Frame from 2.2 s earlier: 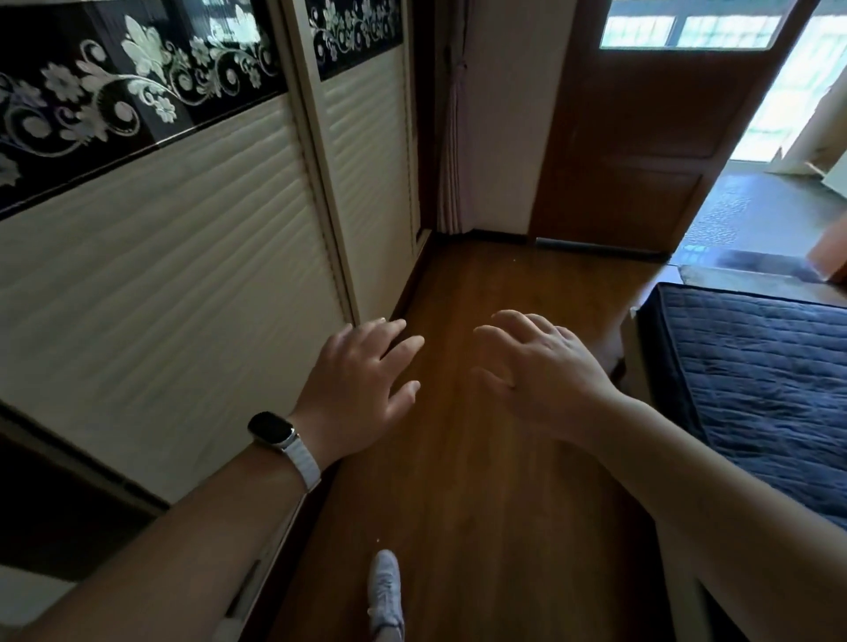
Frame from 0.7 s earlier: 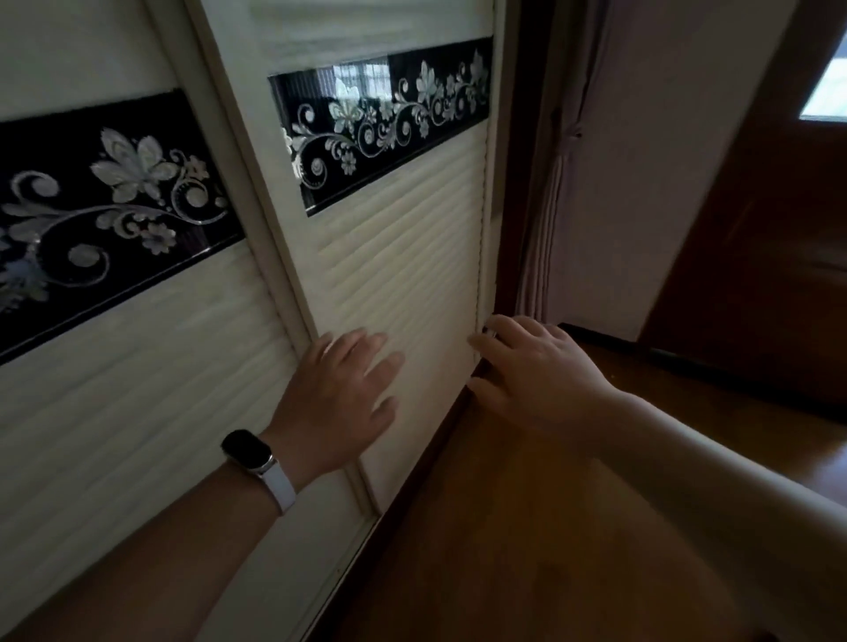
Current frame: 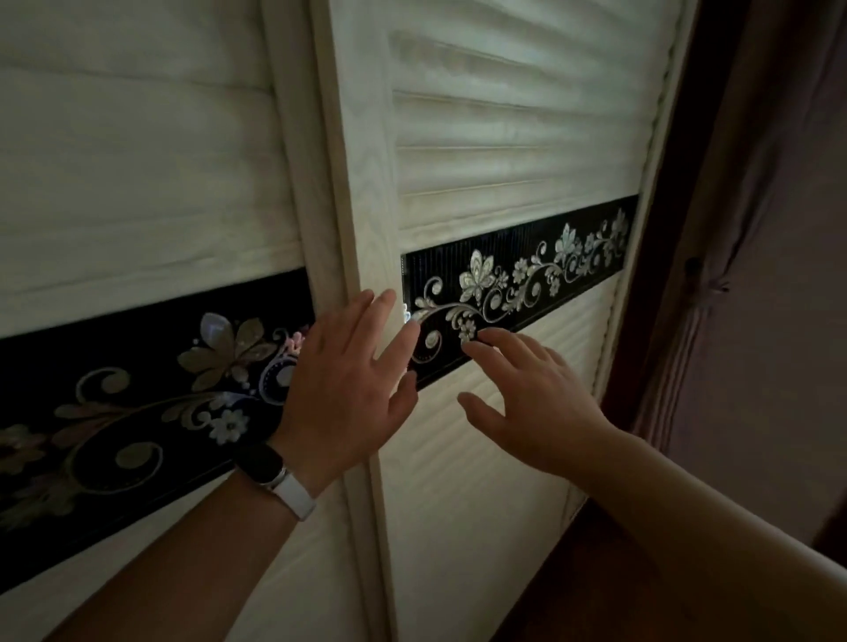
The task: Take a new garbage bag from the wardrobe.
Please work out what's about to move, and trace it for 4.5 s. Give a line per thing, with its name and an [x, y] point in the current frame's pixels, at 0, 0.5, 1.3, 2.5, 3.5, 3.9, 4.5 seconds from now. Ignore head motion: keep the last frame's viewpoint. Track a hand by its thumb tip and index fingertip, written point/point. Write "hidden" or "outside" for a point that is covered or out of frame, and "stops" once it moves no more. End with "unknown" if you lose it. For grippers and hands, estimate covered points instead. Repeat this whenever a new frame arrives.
white sliding wardrobe door with black floral band: [527, 274] [527, 279] [528, 278] [613, 238] [593, 260] stops
clear plastic garbage bag: hidden hidden hidden [450, 331] [450, 331] [450, 331] [396, 363]
left hand: [403, 366]/[402, 318] [394, 317]/[385, 271] [449, 303]/[447, 259] [568, 256]/[568, 222] [518, 336]/[509, 315] [436, 393]/[415, 373] [381, 423]/[344, 415]
right hand: [460, 395]/[465, 340] [412, 328]/[420, 277] [441, 307]/[454, 258] [557, 261]/[566, 228] [580, 306]/[573, 292] [523, 359]/[516, 351] [445, 400]/[440, 382]

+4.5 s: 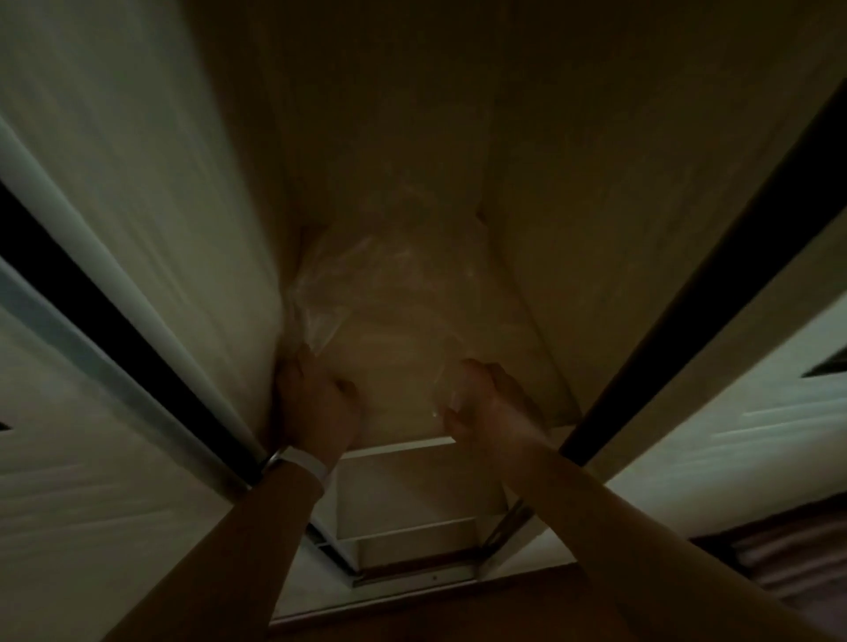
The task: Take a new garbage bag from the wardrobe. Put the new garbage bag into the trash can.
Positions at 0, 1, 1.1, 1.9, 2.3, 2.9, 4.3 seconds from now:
clear plastic garbage bag: [386, 318] [446, 345] [469, 361] hidden hidden hidden hidden
left hand: [341, 388]/[300, 353] [426, 432]/[432, 421] [447, 447]/[450, 436] unknown
right hand: [440, 409]/[456, 372] [503, 449]/[503, 449] [534, 468]/[534, 465] unknown

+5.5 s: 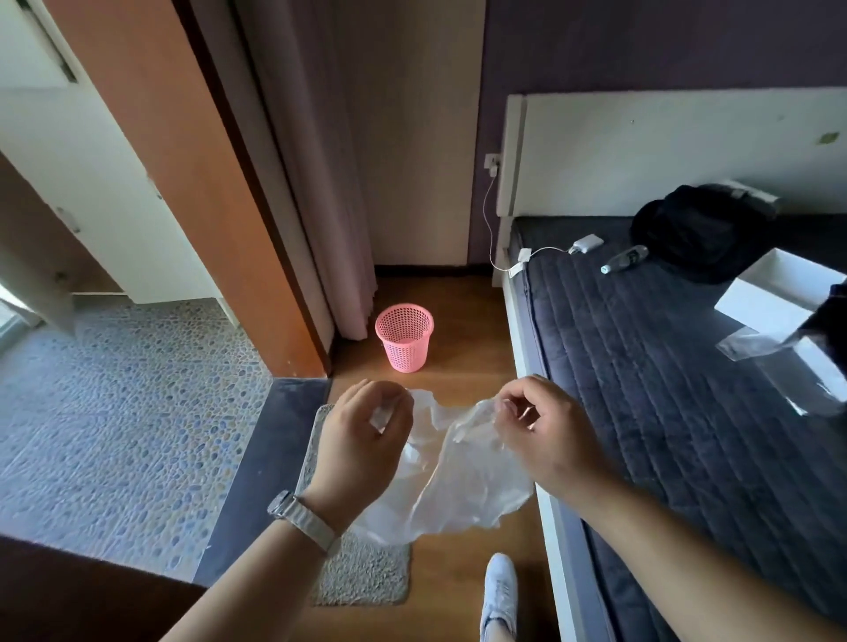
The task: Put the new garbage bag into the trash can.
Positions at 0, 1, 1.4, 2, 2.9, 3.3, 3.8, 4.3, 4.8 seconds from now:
clear plastic garbage bag: [443, 466] [505, 230] [459, 184] [386, 162] [390, 216] [405, 266] [435, 278] [421, 289] [414, 301]
left hand: [405, 397]/[406, 402] [483, 195]/[481, 202] [442, 157]/[444, 156] [376, 162]/[375, 162] [384, 222]/[382, 216] [404, 276]/[402, 273] [423, 286]/[422, 283] [406, 295]/[405, 294] [406, 306]/[405, 304]
right hand: [503, 406]/[500, 411] [538, 207]/[536, 214] [482, 163]/[481, 165] [412, 156]/[412, 154] [398, 210]/[398, 210] [414, 259]/[414, 259] [430, 267]/[431, 267] [411, 278]/[411, 279] [414, 291]/[414, 290]

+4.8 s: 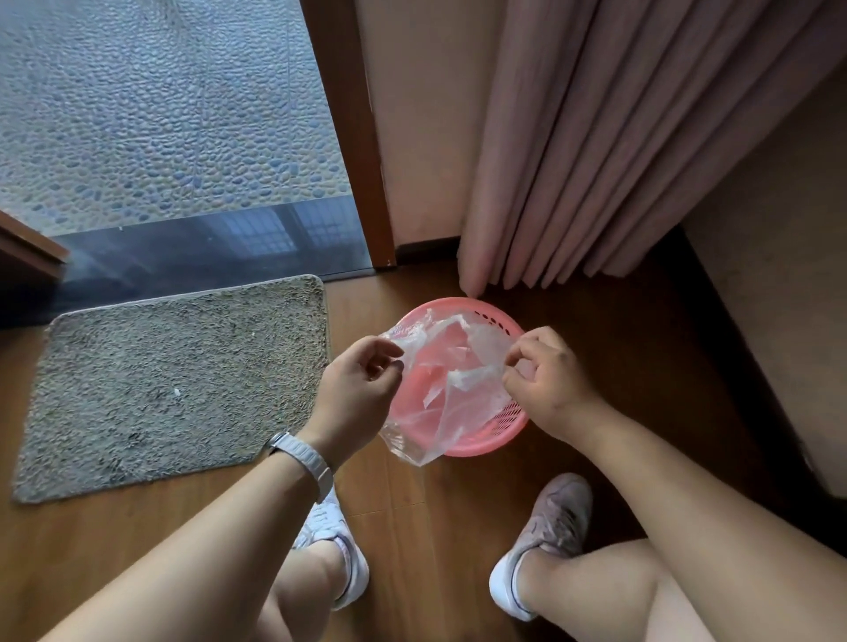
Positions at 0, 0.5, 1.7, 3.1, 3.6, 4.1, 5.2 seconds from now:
clear plastic garbage bag: [446, 381] [446, 379] [446, 375] [453, 377] [459, 392] [449, 405] [454, 434]
pink plastic trash can: [458, 376] [458, 376] [458, 376] [458, 376] [458, 376] [458, 376] [454, 415]
left hand: [399, 362]/[403, 355] [415, 362]/[417, 353] [404, 382]/[422, 380] [392, 411]/[393, 411] [395, 444]/[407, 446] [373, 453]/[397, 454] [386, 382]/[366, 426]
right hand: [506, 369]/[507, 367] [477, 399]/[482, 364] [484, 367]/[497, 376] [510, 405]/[488, 393] [535, 422]/[534, 433] [552, 444]/[527, 444] [517, 421]/[513, 395]

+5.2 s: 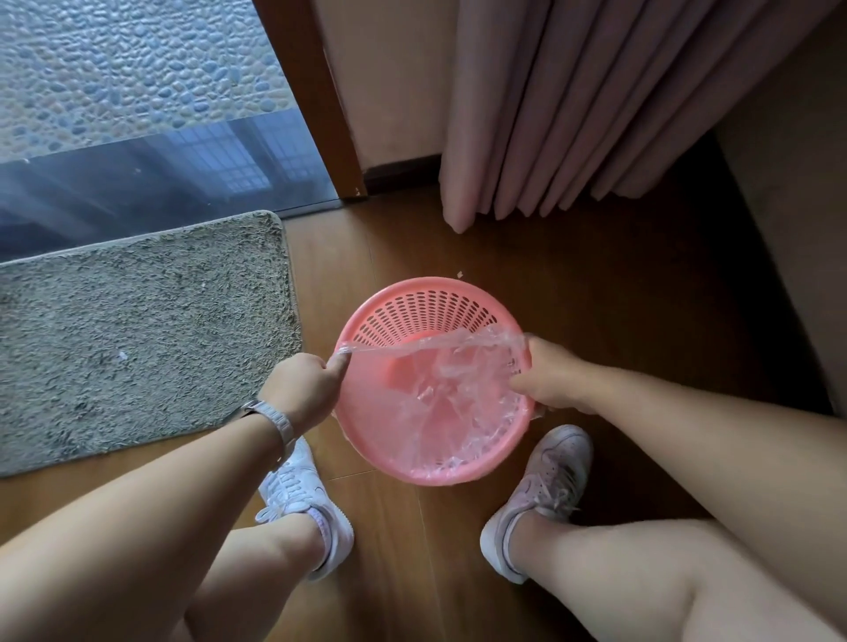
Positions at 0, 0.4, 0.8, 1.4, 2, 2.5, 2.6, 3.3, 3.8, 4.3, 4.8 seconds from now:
clear plastic garbage bag: [434, 401] [426, 405] [431, 436] [434, 442] [433, 443] [437, 439] [434, 441] [437, 446] [442, 449] [446, 432] [446, 428]
pink plastic trash can: [433, 380] [427, 381] [432, 433] [435, 440] [436, 437] [440, 437] [437, 438] [439, 445] [444, 446] [450, 427] [450, 423]
left hand: [347, 344]/[327, 397] [345, 356]/[343, 322] [371, 352]/[366, 352] [350, 358]/[341, 365] [350, 353]/[341, 367] [365, 349]/[358, 360] [365, 349]/[356, 360] [358, 364]/[356, 375] [366, 442]/[334, 441] [359, 399]/[346, 397] [328, 400]/[328, 418]
right hand: [511, 382]/[505, 350] [502, 376]/[506, 338] [503, 386]/[491, 354] [509, 397]/[519, 386] [441, 380]/[420, 361] [466, 333]/[467, 334] [466, 337]/[469, 337] [471, 330]/[480, 341] [440, 344]/[439, 338] [475, 333]/[478, 329] [481, 330]/[485, 325]

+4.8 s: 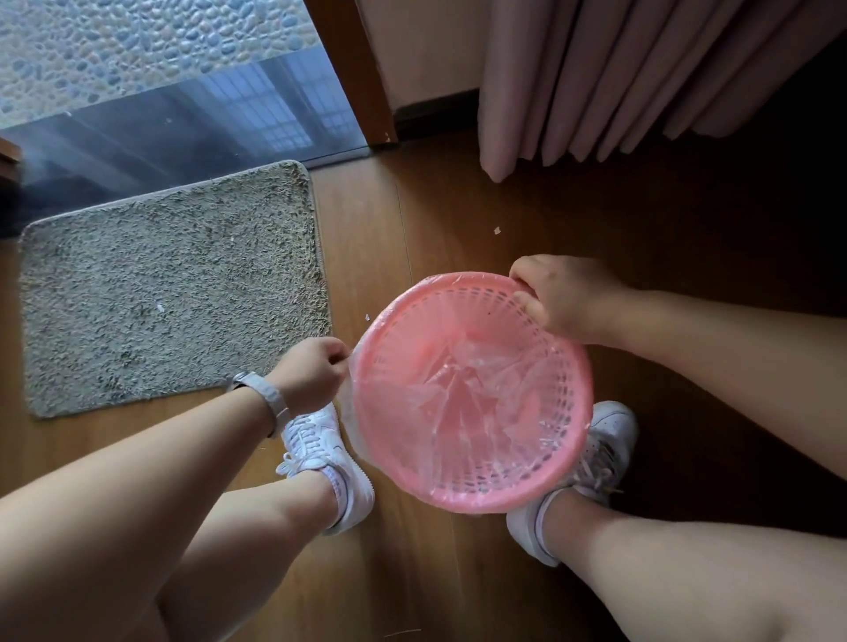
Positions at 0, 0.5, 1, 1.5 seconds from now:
clear plastic garbage bag: [467, 397] [480, 373] [510, 291] [539, 274]
pink plastic trash can: [471, 392] [482, 365] [511, 277] [540, 256]
left hand: [342, 360]/[341, 379] [402, 324]/[392, 334] [422, 276]/[405, 256] [455, 250]/[430, 220]
right hand: [513, 289]/[518, 284] [539, 283]/[549, 279] [599, 212]/[597, 208] [651, 230]/[660, 215]

